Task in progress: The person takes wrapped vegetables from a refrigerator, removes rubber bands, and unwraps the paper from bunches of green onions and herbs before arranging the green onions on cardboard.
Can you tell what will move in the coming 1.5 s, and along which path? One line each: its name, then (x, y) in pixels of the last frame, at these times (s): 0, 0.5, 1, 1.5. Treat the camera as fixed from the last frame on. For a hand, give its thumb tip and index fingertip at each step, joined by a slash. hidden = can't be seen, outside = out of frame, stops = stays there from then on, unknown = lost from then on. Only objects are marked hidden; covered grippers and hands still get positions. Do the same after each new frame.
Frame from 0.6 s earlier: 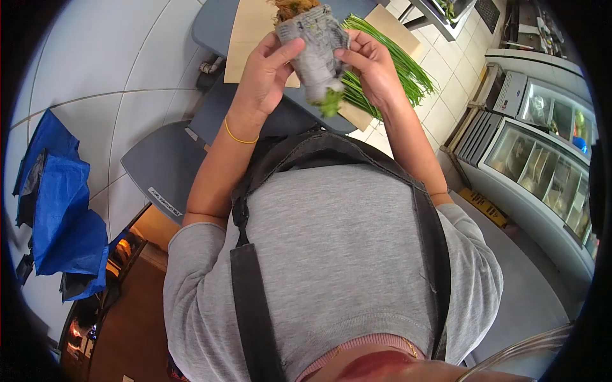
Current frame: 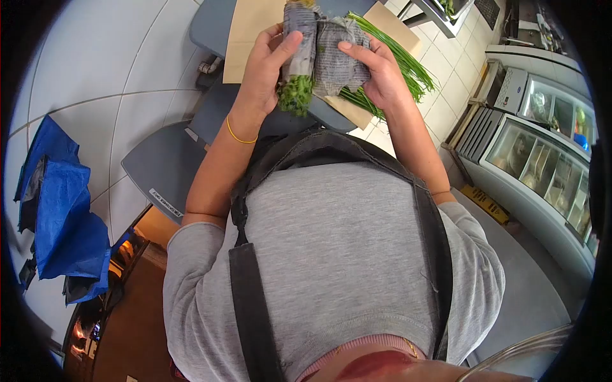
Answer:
bunch of leafy herbs with roots: (298, 59) (300, 59) (305, 57) (282, 53)
gray newspaper wrapper: (332, 53) (337, 47) (339, 54) (343, 45)
left hand: (296, 34)/(293, 26) (291, 44)/(295, 33) (300, 40)/(303, 31) (289, 34)/(282, 19)
right hand: (343, 44)/(336, 32) (372, 31)/(361, 24) (339, 47)/(328, 40) (369, 31)/(341, 21)

